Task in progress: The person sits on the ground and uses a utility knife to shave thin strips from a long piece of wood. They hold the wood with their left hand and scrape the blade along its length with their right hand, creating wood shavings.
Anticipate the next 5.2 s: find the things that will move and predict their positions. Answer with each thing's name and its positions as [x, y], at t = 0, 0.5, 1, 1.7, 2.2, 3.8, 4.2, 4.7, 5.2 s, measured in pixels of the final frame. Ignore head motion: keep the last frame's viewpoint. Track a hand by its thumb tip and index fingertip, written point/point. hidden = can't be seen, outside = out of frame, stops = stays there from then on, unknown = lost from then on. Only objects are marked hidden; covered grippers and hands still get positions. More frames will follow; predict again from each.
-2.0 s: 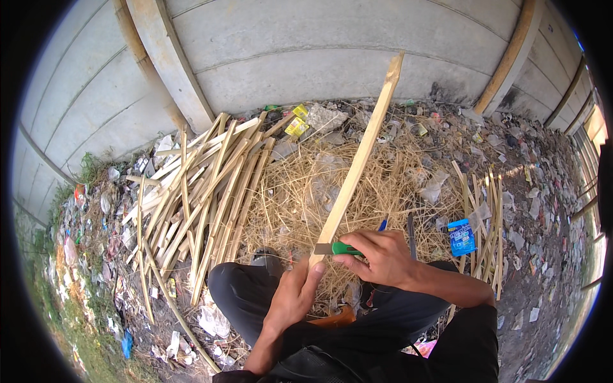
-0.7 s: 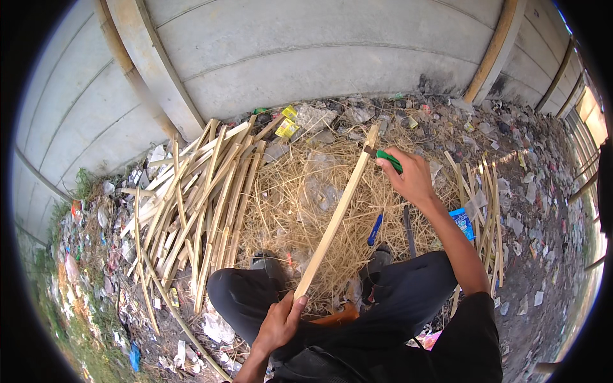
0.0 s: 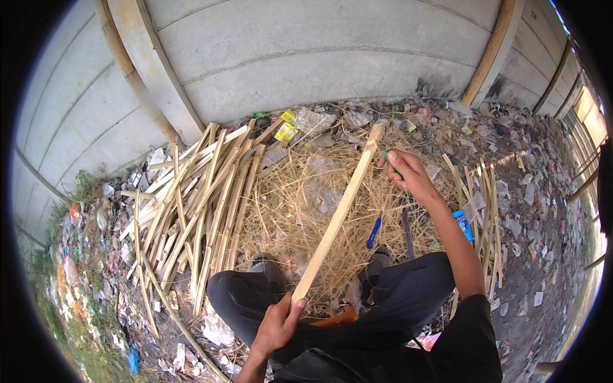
long flat bamboo strip: [335, 224] [339, 228] [344, 227] [337, 198] [331, 182] [339, 184] [340, 187] [335, 194] [340, 223]
green utility knife: [394, 166] [405, 163] [414, 160] [362, 217] [340, 249] [374, 221] [345, 238] [355, 217] [399, 163]
left hand: [302, 299]/[298, 305] [311, 301]/[292, 306] [314, 301]/[295, 306] [313, 279]/[307, 276] [318, 269]/[303, 268] [318, 277]/[303, 275] [322, 271]/[302, 276] [318, 276]/[303, 279] [308, 301]/[294, 306]
right hand: [390, 155]/[382, 163] [386, 162]/[388, 152] [400, 152]/[399, 147] [352, 225]/[354, 210] [333, 259]/[337, 241] [366, 219]/[370, 207] [337, 249]/[344, 234] [347, 223]/[353, 209] [387, 163]/[390, 158]

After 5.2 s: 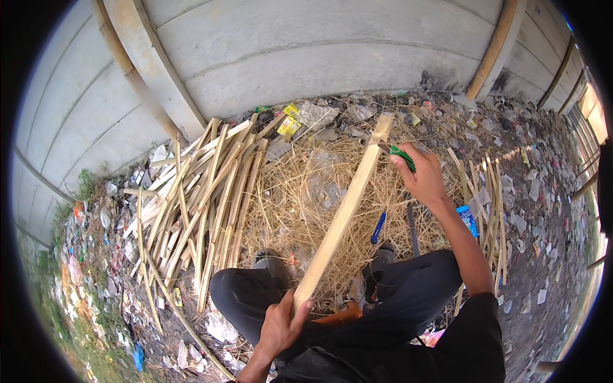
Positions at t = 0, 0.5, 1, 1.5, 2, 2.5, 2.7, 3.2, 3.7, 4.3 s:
long flat bamboo strip: [343, 219] [342, 213] [340, 182] [340, 184] [350, 208] [335, 188] [335, 185] [335, 184] [329, 187] [329, 196]
green utility knife: [403, 158] [396, 176] [346, 238] [346, 237] [418, 158] [346, 237] [343, 241] [350, 224] [346, 225] [353, 212]
left hand: [310, 300]/[297, 304] [310, 294]/[302, 299] [317, 271]/[307, 273] [321, 272]/[306, 276] [318, 297]/[303, 302] [322, 273]/[295, 282] [325, 272]/[295, 282] [323, 270]/[300, 278] [318, 273]/[297, 277] [316, 279]/[295, 276]
right hand: [392, 157]/[395, 153] [392, 166]/[382, 179] [339, 248]/[346, 234] [340, 244]/[348, 230] [406, 155]/[407, 155] [338, 247]/[345, 233] [336, 250]/[343, 237] [339, 239]/[347, 227] [340, 234]/[347, 220] [345, 221]/[353, 210]

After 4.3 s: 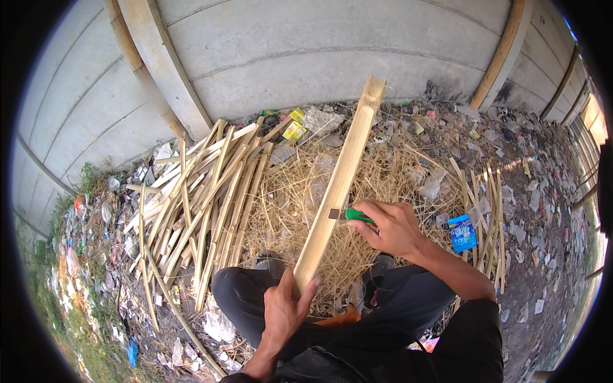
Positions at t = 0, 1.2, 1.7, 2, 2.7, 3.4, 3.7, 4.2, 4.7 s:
long flat bamboo strip: [334, 199] [334, 209] [335, 214] [352, 231] [354, 233] [334, 234] [332, 242] [327, 255] [311, 275]
green utility knife: [357, 215] [408, 164] [416, 163] [434, 147] [434, 154] [427, 160] [411, 181] [396, 183] [394, 190]
left hand: [318, 280]/[298, 276] [310, 289]/[302, 293] [312, 292]/[301, 295] [319, 304]/[302, 306] [319, 308]/[299, 309] [309, 312]/[302, 311] [310, 316]/[298, 315] [327, 271]/[307, 242] [355, 238]/[340, 223]
right hand: [349, 224]/[357, 213] [404, 161]/[402, 160] [404, 160]/[408, 148] [412, 143]/[415, 133] [415, 150]/[414, 148] [412, 160]/[418, 146] [398, 161]/[389, 158] [370, 185]/[366, 172] [368, 207]/[366, 189]

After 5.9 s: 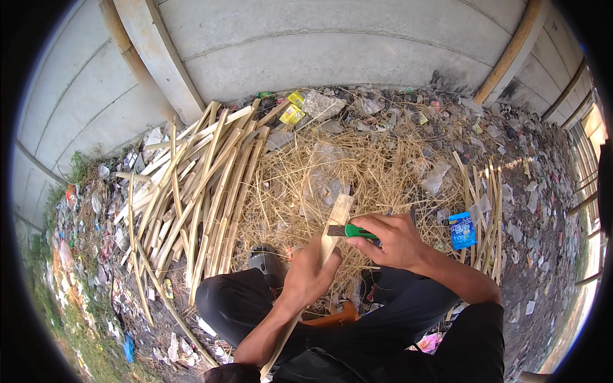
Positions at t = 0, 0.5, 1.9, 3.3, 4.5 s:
green utility knife: [357, 232] [433, 155] [418, 176] [434, 160] [364, 208]
left hand: [336, 252]/[331, 245] [338, 259]/[332, 255] [340, 256]/[317, 253] [339, 256]/[314, 249] [340, 248]/[315, 245]
right hand: [348, 242]/[353, 227] [414, 155]/[414, 153] [402, 175]/[406, 166] [418, 156]/[420, 153] [367, 200]/[374, 190]

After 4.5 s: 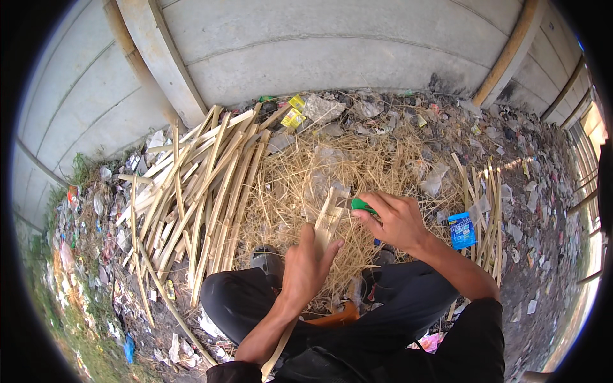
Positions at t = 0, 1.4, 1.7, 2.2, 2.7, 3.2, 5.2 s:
long flat bamboo strip: [314, 257] [302, 256] [305, 256] [306, 257] [307, 267] [312, 265] [314, 265]
green utility knife: [363, 206] [387, 196] [387, 199] [389, 198] [344, 239] [340, 242] [375, 212]
left hand: [340, 245]/[316, 242] [324, 244]/[304, 244] [328, 244]/[312, 246] [328, 246]/[317, 232] [339, 255]/[332, 244] [339, 258]/[334, 248] [331, 256]/[325, 251]
right hand: [365, 197]/[372, 188] [372, 204]/[377, 182] [373, 209]/[377, 184] [372, 210]/[376, 190] [337, 251]/[341, 232] [334, 253]/[337, 236] [366, 215]/[371, 204]

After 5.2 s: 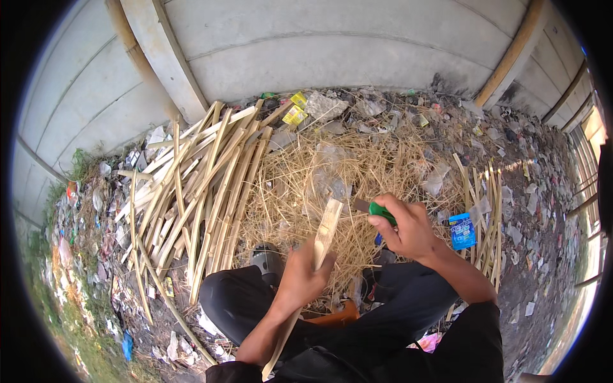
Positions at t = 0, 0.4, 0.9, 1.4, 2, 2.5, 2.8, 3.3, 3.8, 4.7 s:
long flat bamboo strip: [317, 264] [316, 264] [323, 269] [319, 267] [319, 266] [319, 261] [320, 260] [305, 278] [340, 266] [333, 233]
green utility knife: [381, 213] [342, 245] [414, 177] [344, 252] [344, 247] [344, 240] [346, 237] [486, 121] [395, 209] [473, 162]
left hand: [334, 256]/[329, 250] [330, 253]/[319, 244] [339, 262]/[330, 250] [336, 261]/[338, 248] [335, 259]/[333, 251] [335, 254]/[335, 242] [334, 250]/[331, 237] [320, 265]/[314, 260] [353, 253]/[339, 233] [237, 342]/[182, 288]
right hand: [371, 216]/[376, 204] [336, 255]/[343, 240] [396, 177]/[400, 173] [337, 262]/[343, 246] [338, 256]/[347, 243] [338, 249]/[347, 236] [338, 246]/[346, 232] [472, 123]/[464, 131] [372, 220]/[351, 190] [481, 130]/[466, 122]

